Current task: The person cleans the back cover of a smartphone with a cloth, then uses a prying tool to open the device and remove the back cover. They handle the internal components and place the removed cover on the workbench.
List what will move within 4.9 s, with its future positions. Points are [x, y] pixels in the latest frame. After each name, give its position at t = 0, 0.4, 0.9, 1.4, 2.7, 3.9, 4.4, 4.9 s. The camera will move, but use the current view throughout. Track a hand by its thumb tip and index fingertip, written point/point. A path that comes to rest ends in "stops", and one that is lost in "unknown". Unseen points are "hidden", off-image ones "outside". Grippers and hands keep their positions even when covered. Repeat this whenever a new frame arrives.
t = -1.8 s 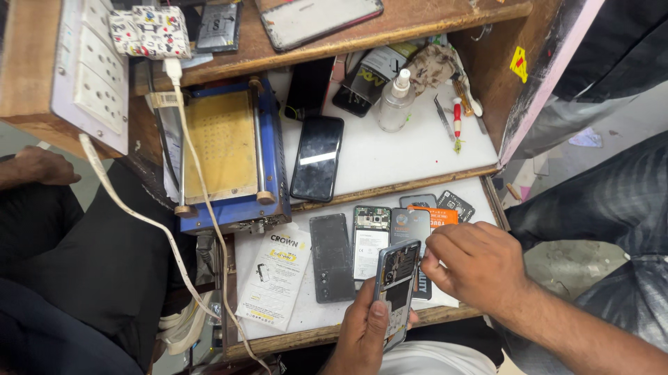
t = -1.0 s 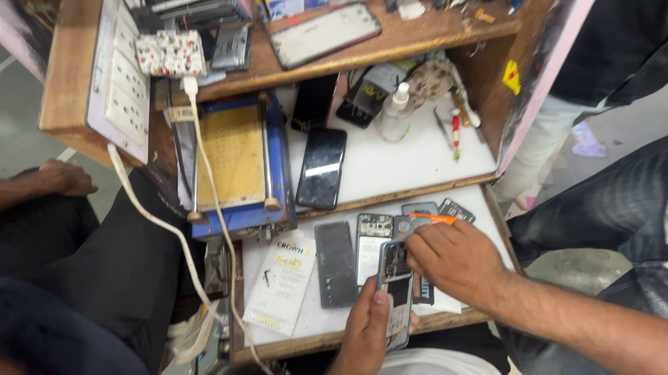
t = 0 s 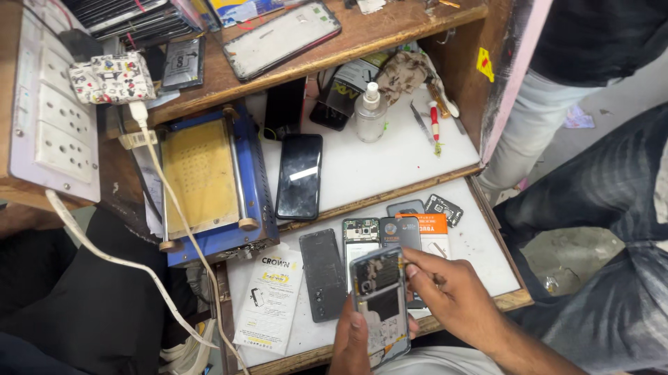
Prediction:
light blue smartphone with exposed internals: [381, 306] [389, 310] [385, 315] [389, 316] [390, 316] [390, 317] [393, 316] [396, 312]
left hand: [350, 313]/[386, 276] [367, 324]/[391, 288] [363, 331]/[390, 292] [373, 336]/[389, 292] [374, 334]/[394, 297] [370, 336]/[386, 296] [376, 332]/[389, 290] [381, 333]/[393, 292]
right hand: [413, 272]/[398, 248] [412, 280]/[400, 252] [409, 278]/[397, 260] [411, 283]/[397, 261] stops

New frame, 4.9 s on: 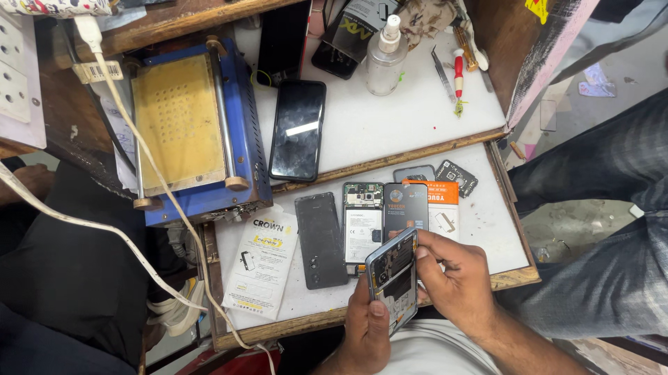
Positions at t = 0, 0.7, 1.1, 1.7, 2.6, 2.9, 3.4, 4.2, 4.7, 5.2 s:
light blue smartphone with exposed internals: [395, 282] [393, 284] [397, 274] [400, 271] [380, 281] [394, 272] [356, 255] [376, 281] stops
left hand: [378, 304]/[392, 261] [377, 306]/[400, 270] [386, 305]/[402, 271] [401, 307]/[387, 260] [362, 310]/[385, 272] [393, 310]/[384, 261] [355, 293]/[359, 253] [347, 294]/[385, 259] [359, 299]/[379, 255] [359, 300]/[378, 256]
right hand: [418, 249]/[400, 234] [419, 254]/[400, 238] [422, 255]/[418, 241] [414, 243]/[420, 244] [410, 253]/[407, 234] [412, 245]/[414, 236] [409, 297]/[412, 293] [404, 243]/[390, 220] [409, 248]/[396, 223] [408, 253]/[398, 221]

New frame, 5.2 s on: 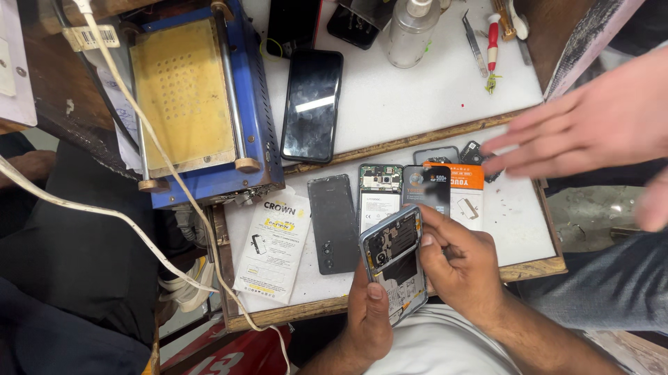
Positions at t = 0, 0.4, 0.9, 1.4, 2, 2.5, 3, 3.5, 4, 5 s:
light blue smartphone with exposed internals: [396, 267] [392, 267] [359, 284] [374, 281] [395, 278] [360, 266] [388, 265] [399, 252] [386, 265] [426, 279]
left hand: [374, 288]/[394, 241] [370, 292]/[388, 249] [335, 304]/[349, 263] [344, 287]/[381, 257] [375, 292]/[402, 262] [340, 278]/[371, 252] [372, 285]/[393, 248] [400, 286]/[392, 244] [346, 261]/[406, 251] [389, 241]/[390, 224]
right hand: [426, 239]/[416, 206] [418, 242]/[410, 210] [384, 252]/[374, 227] [414, 269]/[405, 218] [426, 250]/[421, 213] [459, 222]/[445, 188] [418, 234]/[411, 219] [420, 223]/[425, 219] [430, 243]/[413, 232] [426, 266]/[422, 220]

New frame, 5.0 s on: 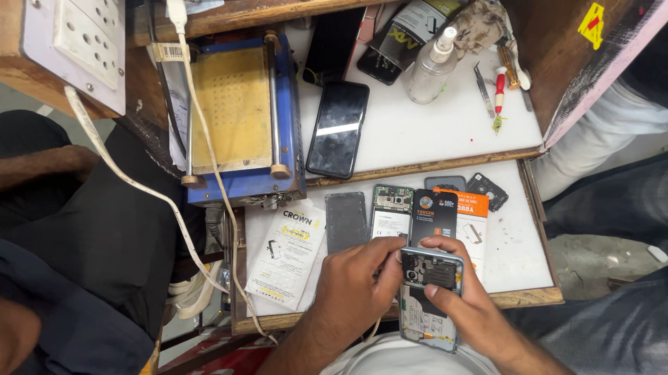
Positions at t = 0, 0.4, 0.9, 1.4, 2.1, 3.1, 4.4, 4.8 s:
light blue smartphone with exposed internals: [430, 298] [413, 284] [400, 281] [453, 301] [423, 285] [436, 281] [464, 281] [463, 276]
left hand: [398, 256]/[400, 240] [383, 265]/[385, 250] [378, 258]/[370, 258] [388, 263]/[379, 267] [390, 263]/[392, 254] [400, 261]/[399, 250] [403, 275]/[392, 286] [421, 274]/[418, 260]
right hand: [429, 288]/[428, 243] [419, 301]/[412, 250] [409, 304]/[405, 251] [446, 288]/[435, 233] [431, 307]/[422, 255] [443, 294]/[440, 237] [470, 265]/[452, 219] [459, 270]/[464, 224]

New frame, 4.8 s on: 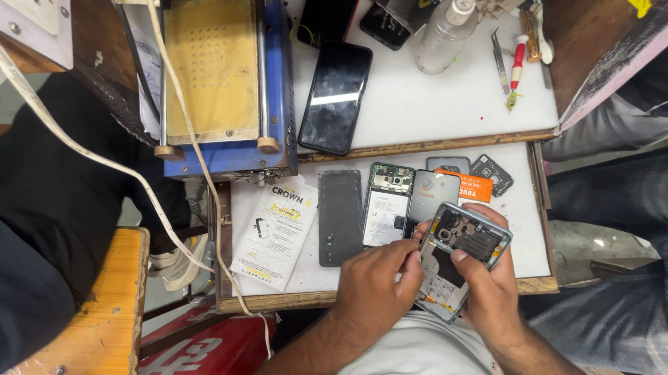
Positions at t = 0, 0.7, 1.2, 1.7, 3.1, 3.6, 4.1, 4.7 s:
light blue smartphone with exposed internals: [459, 262] [455, 257] [445, 255] [440, 237] [464, 264] stops
left hand: [415, 258]/[414, 244] [417, 245]/[420, 230] [412, 245]/[416, 229] [409, 233]/[414, 222] [422, 258]/[425, 239] [421, 259]/[423, 241] [420, 260]/[422, 243] [417, 265]/[418, 245]
right hand: [455, 256]/[464, 209] [457, 245]/[468, 200] [448, 242]/[461, 202] [444, 228]/[455, 189] [464, 254]/[479, 211] [464, 254]/[478, 210] [463, 255]/[477, 215] [463, 256]/[477, 220]

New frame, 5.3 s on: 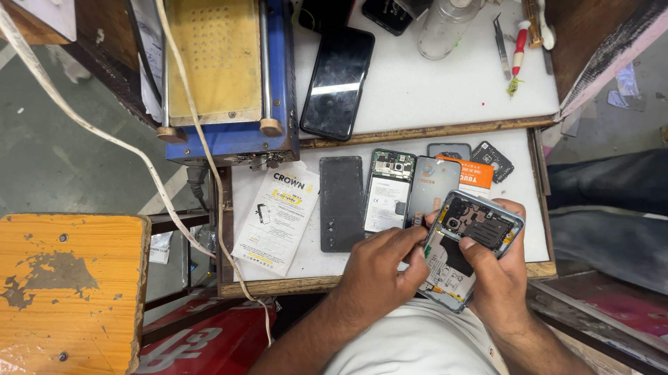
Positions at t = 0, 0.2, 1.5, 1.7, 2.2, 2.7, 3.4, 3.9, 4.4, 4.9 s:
light blue smartphone with exposed internals: [468, 251] [466, 252] [492, 250] [495, 251] [483, 258] [475, 250] [463, 253] [443, 272] [438, 268] [403, 207]
left hand: [418, 251]/[420, 230] [422, 249]/[422, 230] [418, 288]/[412, 285] [398, 268]/[398, 253] [412, 272]/[411, 255] [402, 261]/[398, 258] [377, 270]/[375, 272] [414, 243]/[418, 214] [414, 248]/[398, 214] [394, 245]/[397, 205]
right hand: [464, 241]/[481, 209] [463, 244]/[482, 210] [504, 237]/[483, 201] [508, 240]/[484, 204] [481, 258]/[511, 241] [473, 248]/[499, 227] [472, 244]/[459, 203] [446, 268]/[451, 228] [442, 256]/[446, 211] [465, 213]/[431, 173]

